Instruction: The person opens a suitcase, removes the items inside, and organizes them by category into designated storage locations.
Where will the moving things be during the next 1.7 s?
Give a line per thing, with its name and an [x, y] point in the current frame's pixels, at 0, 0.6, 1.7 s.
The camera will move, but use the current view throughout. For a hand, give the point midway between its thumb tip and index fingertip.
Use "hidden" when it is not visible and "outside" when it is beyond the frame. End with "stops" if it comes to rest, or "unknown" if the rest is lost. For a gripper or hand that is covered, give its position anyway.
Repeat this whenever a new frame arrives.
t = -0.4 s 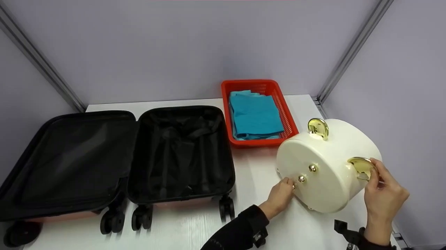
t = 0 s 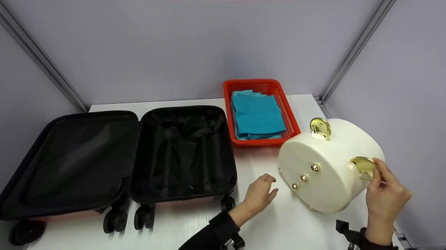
left hand: [275, 185] [209, 184] [191, 197]
right hand: [377, 163] [377, 163] [327, 151]

